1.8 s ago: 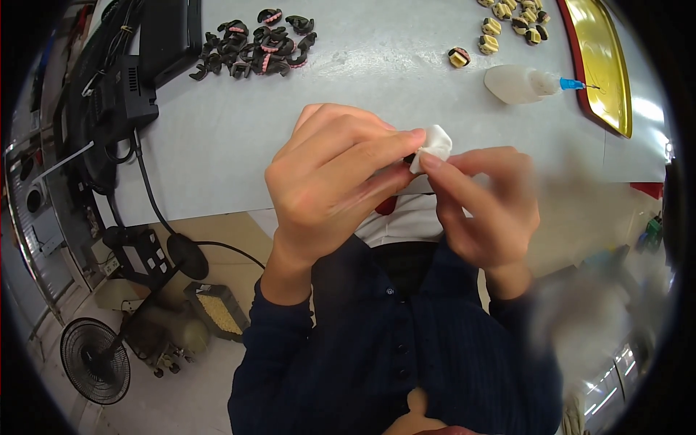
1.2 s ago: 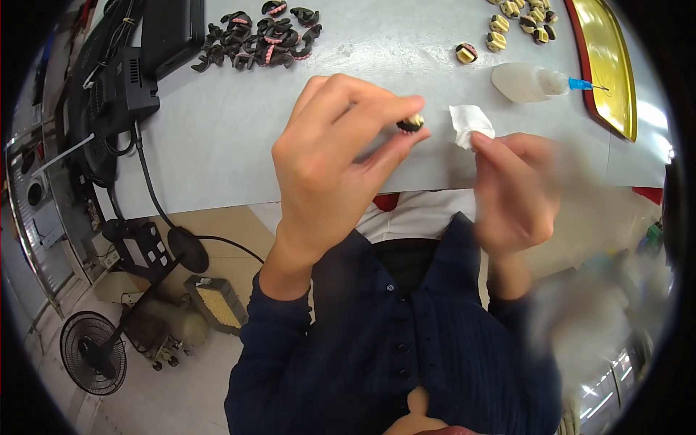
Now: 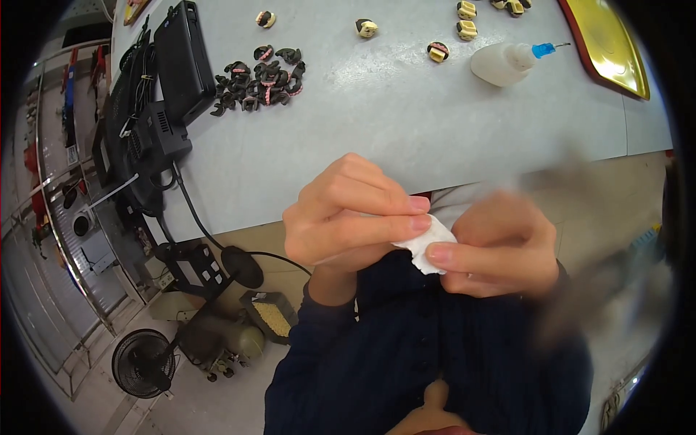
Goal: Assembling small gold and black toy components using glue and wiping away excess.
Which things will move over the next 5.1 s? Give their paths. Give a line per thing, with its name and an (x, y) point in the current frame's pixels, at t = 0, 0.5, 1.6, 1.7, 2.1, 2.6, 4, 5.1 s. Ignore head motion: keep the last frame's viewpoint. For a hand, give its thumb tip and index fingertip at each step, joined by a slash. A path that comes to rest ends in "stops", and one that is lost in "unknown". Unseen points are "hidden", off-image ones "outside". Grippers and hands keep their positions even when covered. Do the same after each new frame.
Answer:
white tissue: (428, 241) (595, 116) (542, 50) stops
glue bottle with blue nozzle: (506, 63) (506, 63) (506, 63) (506, 63) (496, 64) (502, 63) (555, 76) (508, 94)
small black curved toy part: hidden hidden (291, 95) (296, 95) (283, 111) (294, 91) (410, 127) (421, 137)
left hand: (427, 219)/(418, 215) (339, 207)/(358, 190) (292, 109)/(277, 96) (300, 107)/(290, 97) (281, 116)/(280, 110) (293, 104)/(286, 100) (417, 138)/(405, 122) (424, 150)/(405, 113)
right hand: (435, 262)/(432, 251) (597, 139)/(601, 119) (532, 104)/(570, 43) (511, 97)/(545, 39) (497, 86)/(508, 49) (488, 80)/(512, 52) (570, 75)/(551, 53) (522, 93)/(504, 79)

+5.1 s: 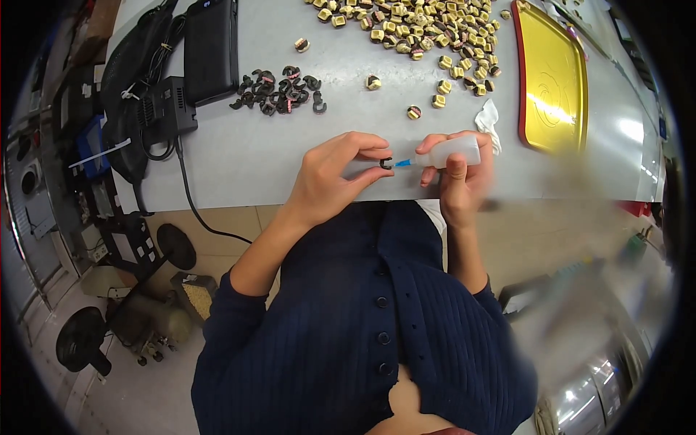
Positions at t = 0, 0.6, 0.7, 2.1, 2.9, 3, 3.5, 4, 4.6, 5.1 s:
glue bottle with blue nozzle: (450, 153) (457, 153) (457, 153) (448, 131) stops
small black curved toy part: (386, 164) (386, 166) (386, 167) (384, 166) (373, 157) (372, 155) (369, 153) (378, 155) (378, 167) (441, 183)
small gold toy piece: hidden hidden hidden hidden hidden hidden (565, 46) (410, 177) (388, 167) (447, 182)
left hand: (385, 172)/(380, 146) (387, 176)/(381, 146) (387, 176)/(381, 146) (382, 173)/(372, 141) (371, 166)/(359, 137) (368, 166)/(356, 137) (368, 162)/(357, 135) (371, 160)/(358, 135) (380, 176)/(370, 152) (317, 125)/(305, 116)
right hand: (459, 154)/(452, 138) (467, 155)/(460, 138) (467, 155)/(460, 138) (450, 144)/(468, 122) (524, 14)/(525, 13) (520, 10)/(522, 10) (565, 52)/(569, 48) (415, 188)/(417, 172) (394, 172)/(393, 158) (444, 187)/(440, 174)

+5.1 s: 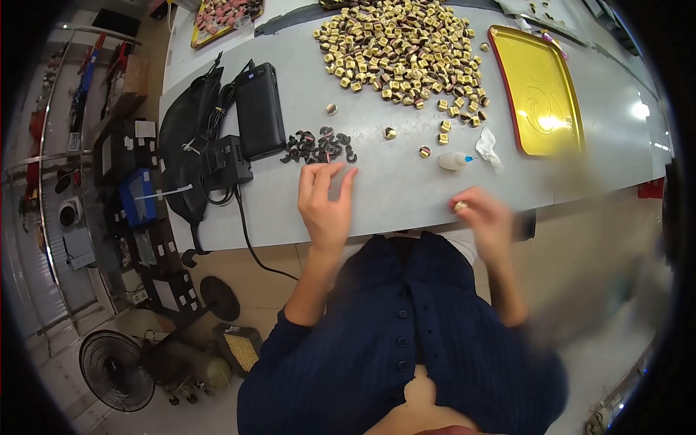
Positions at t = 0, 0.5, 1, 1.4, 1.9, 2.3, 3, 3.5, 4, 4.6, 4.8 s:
glue bottle with blue nozzle: (452, 161) (452, 161) (469, 163) (470, 167) (463, 164) (465, 163) (458, 172) (457, 173) (462, 172) stops
small black curved toy part: (351, 156) (355, 157) (396, 182) (397, 186) (396, 184) (399, 182) (402, 189) stops
left hand: (351, 173)/(340, 166) (356, 166)/(352, 161) (395, 190)/(394, 182) (397, 193)/(395, 179) (394, 192)/(398, 174) (392, 190)/(398, 173) (398, 192)/(404, 182) stops
right hand: (459, 210)/(454, 200) (474, 166)/(485, 135) (477, 165)/(459, 144) (478, 166)/(466, 155) (480, 160)/(460, 152) (482, 160)/(464, 151) (469, 174)/(456, 160) (465, 170)/(456, 163) (471, 170)/(463, 164) stops

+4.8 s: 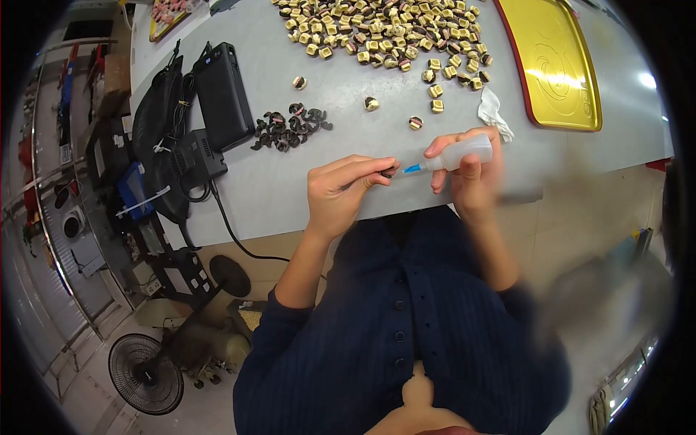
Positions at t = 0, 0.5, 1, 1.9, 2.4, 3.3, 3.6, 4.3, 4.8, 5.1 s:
glue bottle with blue nozzle: (463, 153) (467, 150) (522, 103) (514, 95) stops
small black curved toy part: (387, 172) (387, 173) (382, 173) (378, 169) (379, 163) (382, 170) (382, 172) (381, 177) (375, 180) (385, 177)
small gold toy piece: hidden hidden hidden hidden outside (401, 159) (394, 167) (390, 175) (383, 179) (389, 175)
left hand: (383, 172)/(391, 157) (383, 172)/(390, 159) (380, 170)/(387, 157) (374, 167)/(380, 156) (378, 165)/(381, 150) (379, 171)/(383, 157) (382, 174)/(385, 158) (384, 180)/(386, 162) (380, 183)/(380, 167) (378, 175)/(386, 166)
right hand: (472, 153)/(464, 142) (478, 152)/(467, 141) (512, 109)/(540, 98) (528, 16)/(528, 4) (517, 2)/outside (408, 164)/(404, 147) (402, 168)/(401, 152) (396, 176)/(386, 160) (388, 177)/(387, 169) (392, 177)/(393, 168)

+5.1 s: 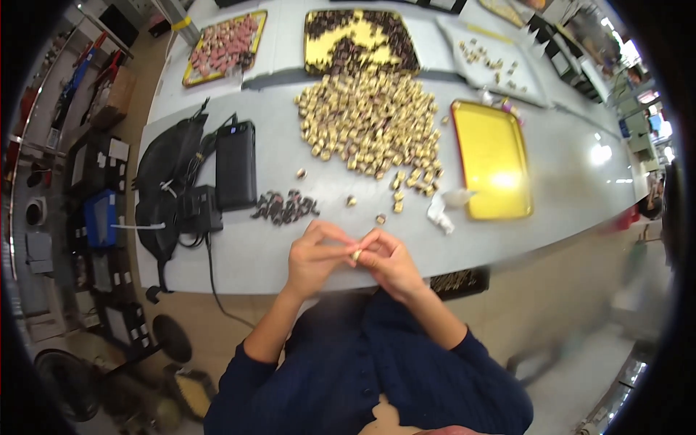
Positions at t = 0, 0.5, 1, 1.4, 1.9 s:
glue bottle with blue nozzle: (456, 198) (456, 198) (465, 217) (472, 233) (453, 192)
small black curved toy part: (353, 256) (381, 232) hidden hidden hidden
small gold toy piece: (357, 254) (384, 229) hidden hidden hidden
small black curved toy part: hidden hidden (317, 213) (338, 231) (368, 257)
left hand: (347, 255)/(356, 247) (355, 255)/(352, 237) (318, 224)/(312, 213) (325, 218)/(324, 212) (363, 257)/(364, 252)
right hand: (359, 256)/(360, 249) (384, 232)/(378, 224) (395, 208)/(399, 182) (459, 237)/(469, 227) (455, 201)/(468, 190)

